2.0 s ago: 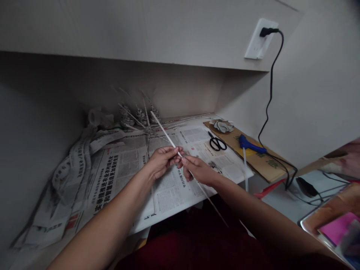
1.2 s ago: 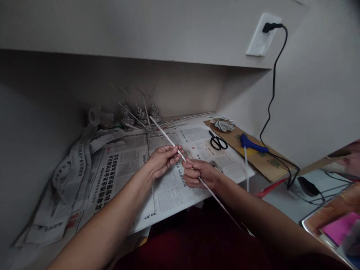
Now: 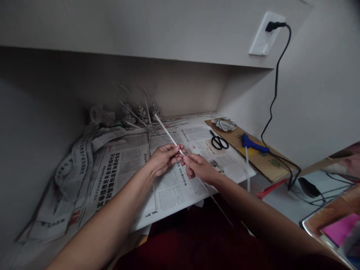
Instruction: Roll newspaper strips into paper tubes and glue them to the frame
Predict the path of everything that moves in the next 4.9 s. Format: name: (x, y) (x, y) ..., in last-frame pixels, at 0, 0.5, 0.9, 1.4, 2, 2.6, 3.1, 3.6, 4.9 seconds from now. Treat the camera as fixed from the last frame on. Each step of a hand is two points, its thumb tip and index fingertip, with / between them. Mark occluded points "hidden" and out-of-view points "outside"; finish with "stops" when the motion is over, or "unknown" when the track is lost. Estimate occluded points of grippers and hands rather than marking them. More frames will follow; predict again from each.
rolled paper tube: (193, 170) (193, 171) (193, 171) (192, 172) (198, 173) (199, 176) (197, 177) (196, 176) (201, 179)
left hand: (181, 147)/(183, 147) (181, 148)/(183, 148) (183, 149)/(183, 150) (184, 153)/(183, 152) (186, 155)/(184, 155) (187, 156)/(183, 158) (185, 152)/(182, 154) (184, 150)/(182, 154) (182, 148)/(180, 150)
right hand: (185, 157)/(185, 165) (187, 158)/(187, 169) (185, 158)/(187, 168) (185, 158)/(187, 169) (184, 162)/(188, 169) (186, 163)/(186, 173) (187, 161)/(189, 174) (186, 160)/(186, 171) (186, 158)/(188, 169)

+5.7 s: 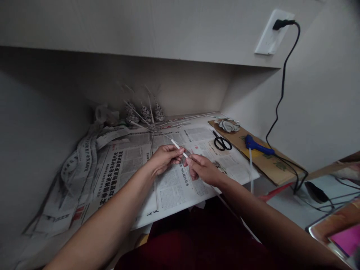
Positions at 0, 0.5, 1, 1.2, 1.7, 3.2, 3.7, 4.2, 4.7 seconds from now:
rolled paper tube: (210, 184) (208, 187) (206, 186) (210, 189) (207, 186) (207, 187) (207, 185) (225, 164) (189, 118)
left hand: (186, 150)/(184, 152) (186, 151)/(185, 152) (185, 149)/(184, 150) (185, 149)/(183, 151) (184, 148)/(182, 150) (184, 147)/(184, 150) (177, 141)/(175, 145) (150, 129)/(154, 132) (152, 128)/(155, 135)
right hand: (187, 159)/(186, 167) (187, 159)/(186, 167) (188, 158)/(187, 169) (185, 161)/(187, 167) (186, 156)/(186, 166) (184, 157)/(185, 166) (192, 165)/(191, 177) (219, 158)/(220, 170) (201, 115)/(195, 118)

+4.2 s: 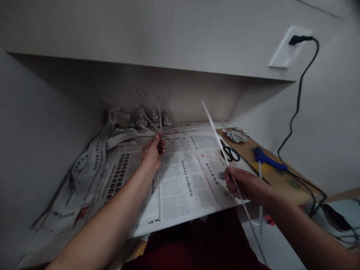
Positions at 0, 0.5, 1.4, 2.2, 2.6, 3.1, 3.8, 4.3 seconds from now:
rolled paper tube: (233, 177) (197, 125) hidden hidden hidden hidden hidden hidden
long newspaper strip: (92, 148) (92, 148) (92, 148) (92, 148) (92, 148) (92, 149) (121, 159) (148, 162)
right hand: (227, 169)/(227, 183) (209, 123)/(203, 125) (194, 182)/(185, 201) outside outside (189, 165)/(189, 170) (188, 172)/(189, 174) (190, 173)/(189, 175)

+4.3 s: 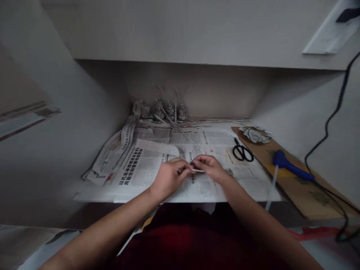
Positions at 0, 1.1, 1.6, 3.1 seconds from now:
long newspaper strip: (159, 148) (155, 147) (157, 154) (151, 156)
left hand: (192, 171)/(194, 171) (189, 152)/(191, 154) (196, 171)/(193, 170) (115, 90)/(106, 93)
right hand: (194, 162)/(193, 164) (204, 154)/(204, 156) (205, 153)/(204, 157) (202, 157)/(203, 157)

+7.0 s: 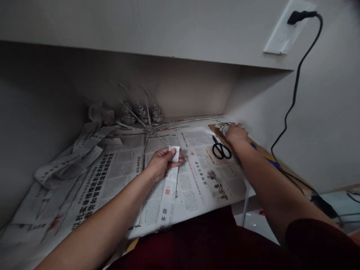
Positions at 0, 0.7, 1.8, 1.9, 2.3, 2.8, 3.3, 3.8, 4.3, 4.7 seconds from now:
long newspaper strip: (168, 195) (161, 193) stops
left hand: (178, 150)/(180, 151) (172, 148)/(168, 148) (175, 151)/(168, 146) (175, 151)/(169, 146) (174, 148)/(170, 145) stops
right hand: (224, 129)/(229, 126) (173, 148)/(171, 151) (173, 149)/(170, 152) (173, 149)/(170, 152) (174, 148)/(170, 149) (173, 150)/(170, 152) (173, 149)/(172, 151) stops

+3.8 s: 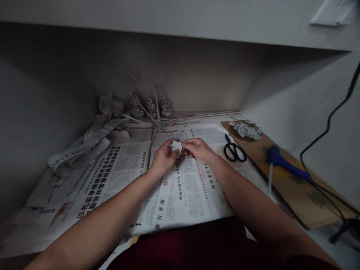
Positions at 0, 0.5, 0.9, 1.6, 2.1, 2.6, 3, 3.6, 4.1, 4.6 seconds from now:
left hand: (181, 150)/(180, 140) (181, 150)/(179, 141) (181, 150)/(180, 141) (183, 150)/(181, 142) (183, 150)/(180, 140) (183, 151)/(181, 141) (184, 151)/(181, 141) (185, 150)/(182, 142) (182, 148)/(179, 150) (183, 148)/(182, 150)

